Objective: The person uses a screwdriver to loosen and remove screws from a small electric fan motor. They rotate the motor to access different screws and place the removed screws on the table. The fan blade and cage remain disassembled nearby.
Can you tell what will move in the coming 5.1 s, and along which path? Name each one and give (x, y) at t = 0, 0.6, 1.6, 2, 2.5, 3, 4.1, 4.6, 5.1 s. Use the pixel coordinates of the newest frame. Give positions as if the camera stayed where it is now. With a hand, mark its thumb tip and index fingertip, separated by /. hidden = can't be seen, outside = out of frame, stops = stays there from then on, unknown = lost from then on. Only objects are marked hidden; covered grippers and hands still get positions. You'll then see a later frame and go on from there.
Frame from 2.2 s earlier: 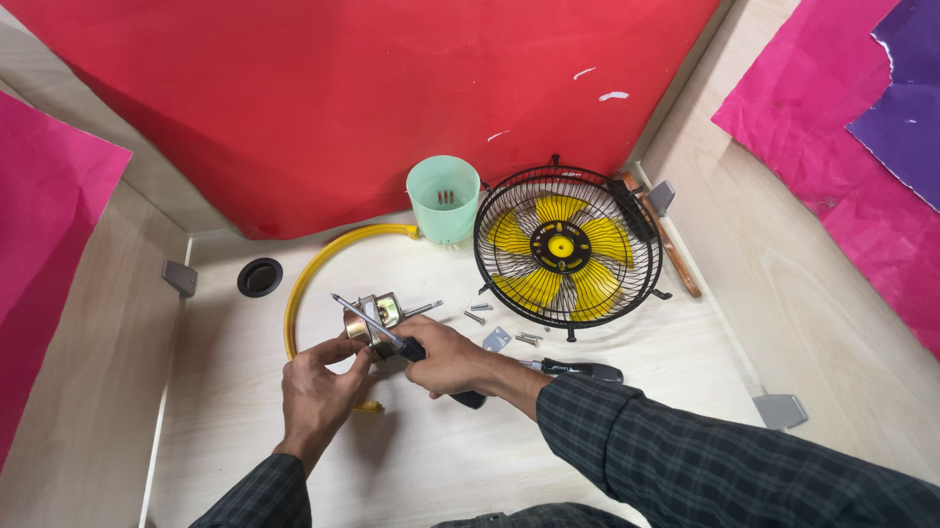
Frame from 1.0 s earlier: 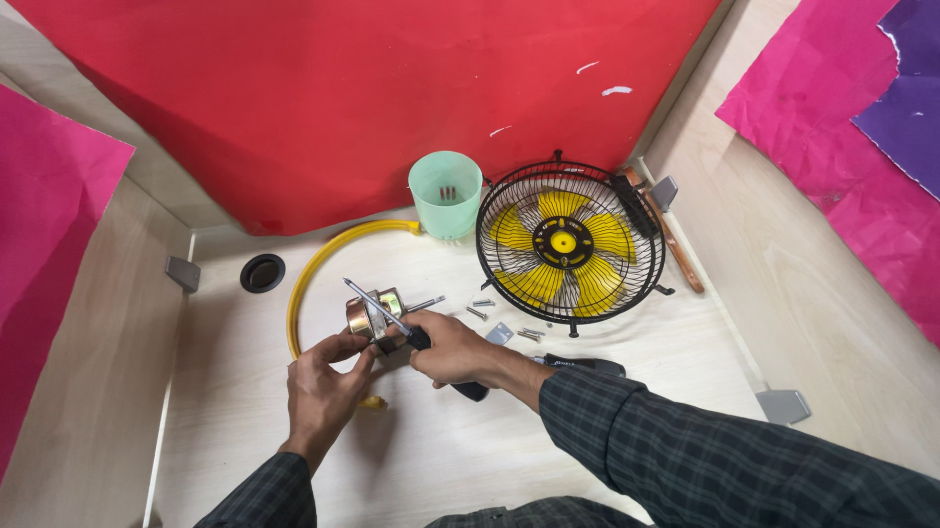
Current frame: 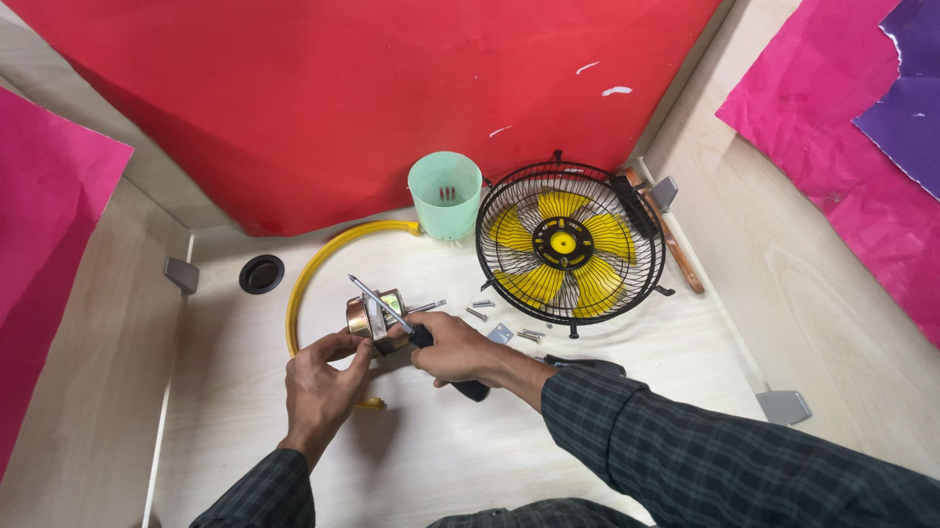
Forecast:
black-handled screwdriver: (417, 334) (419, 334) (428, 323) (468, 319) (462, 323) stops
left hand: (368, 344)/(365, 346) (364, 344)/(362, 347) (370, 353)/(359, 345) (368, 352)/(359, 343) (391, 353)/(358, 344) (382, 351)/(353, 338) (355, 339)/(351, 341) stops
right hand: (420, 360)/(394, 335) (420, 361)/(394, 336) (420, 346)/(405, 326) (464, 337)/(465, 338) (468, 339)/(462, 327) (468, 342)/(454, 325) (490, 347)/(477, 334) (485, 345)/(475, 327) (483, 343)/(473, 332)

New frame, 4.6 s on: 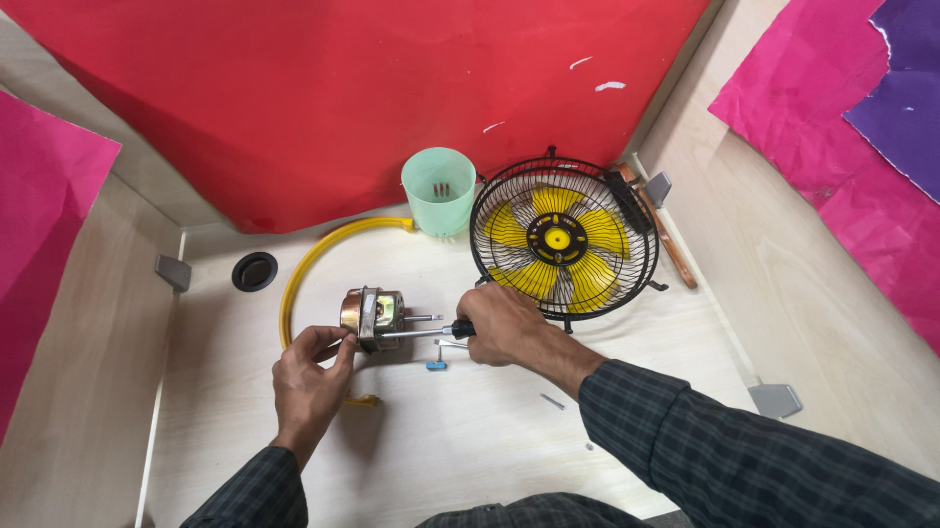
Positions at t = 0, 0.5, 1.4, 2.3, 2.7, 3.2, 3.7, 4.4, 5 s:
right hand: (483, 346)/(472, 327) (481, 343)/(470, 333) (476, 350)/(461, 326) (468, 354)/(454, 330) (459, 340)/(456, 332) (468, 356)/(450, 335) (469, 359)/(452, 329) (472, 351)/(455, 327) (451, 347)/(471, 352)

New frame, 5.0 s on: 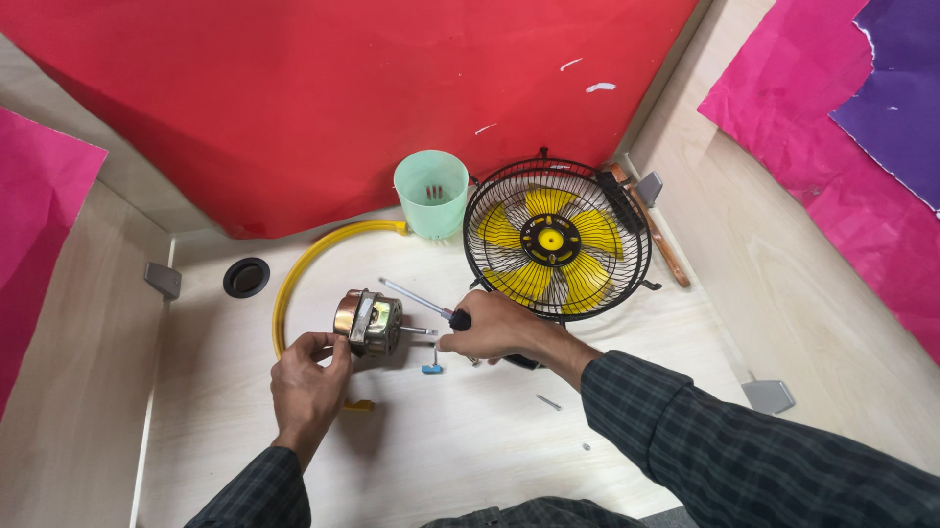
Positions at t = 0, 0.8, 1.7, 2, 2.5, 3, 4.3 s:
black-handled screwdriver: (457, 318) (412, 328) stops
left hand: (344, 343)/(338, 348) (364, 347)/(355, 338) (357, 345)/(353, 350) stops
right hand: (444, 347)/(465, 351) (405, 359)/(395, 351) (408, 359)/(403, 356) stops

